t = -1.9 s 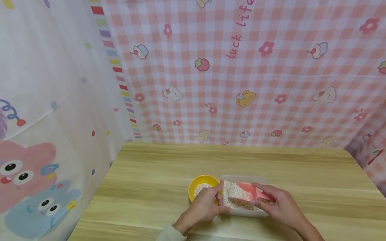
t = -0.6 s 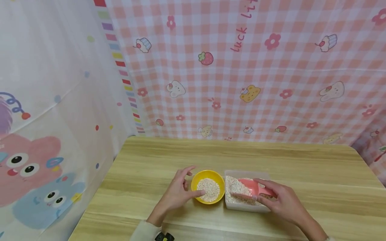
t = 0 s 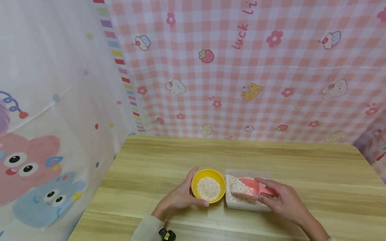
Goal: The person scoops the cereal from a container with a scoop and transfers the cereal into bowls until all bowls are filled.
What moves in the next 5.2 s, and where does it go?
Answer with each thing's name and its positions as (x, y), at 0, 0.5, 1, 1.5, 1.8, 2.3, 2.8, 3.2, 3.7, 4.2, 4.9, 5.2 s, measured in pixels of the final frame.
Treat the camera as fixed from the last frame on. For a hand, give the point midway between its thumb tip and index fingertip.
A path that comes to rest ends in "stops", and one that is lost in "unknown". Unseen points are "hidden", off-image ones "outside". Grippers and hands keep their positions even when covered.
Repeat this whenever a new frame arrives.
pink plastic scoop: (249, 188) (249, 187) (249, 187) (247, 184) (243, 180) (231, 178) (223, 179) (219, 179) (215, 180) (215, 182) (221, 181) (226, 180)
right hand: (252, 185) (251, 185) (251, 185) (250, 182) (246, 178) (233, 175) (225, 175) (220, 176) (216, 177) (212, 181) (220, 179) (228, 179)

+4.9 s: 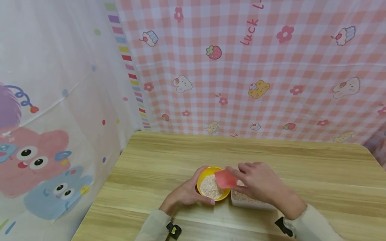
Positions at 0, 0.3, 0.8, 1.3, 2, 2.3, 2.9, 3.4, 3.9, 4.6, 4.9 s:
pink plastic scoop: (227, 179) (232, 179) (260, 182) (271, 184) (268, 186) (266, 186) (260, 186) stops
left hand: (210, 179) (210, 179) (209, 179) (209, 179) (209, 177) (218, 173) (234, 183) stops
right hand: (226, 178) (234, 177) (261, 180) (269, 182) (264, 183) (263, 183) (257, 182) (253, 182) (257, 184) stops

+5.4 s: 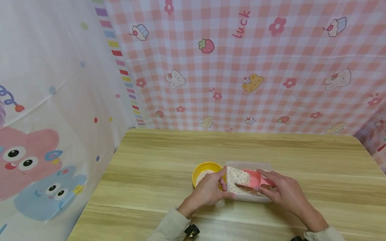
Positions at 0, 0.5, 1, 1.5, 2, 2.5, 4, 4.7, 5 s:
pink plastic scoop: (252, 180) (251, 179) (251, 178) (251, 178) (252, 176) (252, 173) (232, 170) stops
left hand: (228, 177) (222, 175) (210, 170) (198, 167) (203, 174) stops
right hand: (253, 177) (253, 177) (253, 177) (253, 177) (255, 176) (256, 173) (233, 168) (230, 169) (230, 169)

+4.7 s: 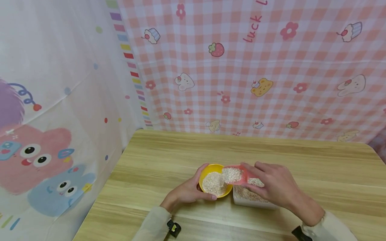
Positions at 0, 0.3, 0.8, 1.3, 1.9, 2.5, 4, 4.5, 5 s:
pink plastic scoop: (238, 175) (237, 175) (237, 175) (237, 172) (259, 174) (272, 185) (265, 191) (259, 191) (256, 190)
right hand: (238, 173) (238, 173) (236, 173) (235, 169) (257, 172) (270, 183) (263, 188) (256, 187) (253, 187)

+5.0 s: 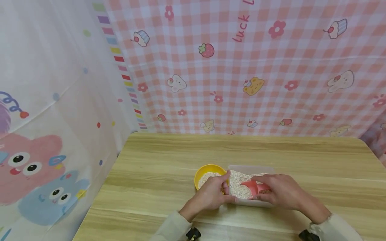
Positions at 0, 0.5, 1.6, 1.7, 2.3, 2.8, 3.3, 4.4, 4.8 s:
left hand: (231, 182) (231, 182) (231, 182) (231, 181) (231, 180) (228, 178) (210, 170) (205, 175) (207, 176)
right hand: (248, 186) (250, 186) (252, 182) (253, 182) (253, 180) stops

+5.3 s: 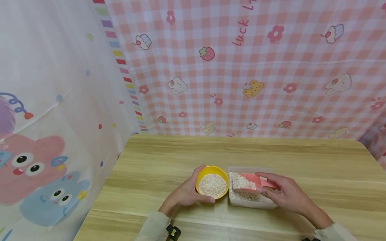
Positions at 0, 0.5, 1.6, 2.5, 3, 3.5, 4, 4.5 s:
pink plastic scoop: (251, 183) (250, 178) (233, 173) (230, 175) (229, 176) (228, 178) (225, 179) (221, 180)
right hand: (252, 179) (252, 176) (237, 170) (232, 172) (230, 174) (229, 175) (226, 176) (222, 177)

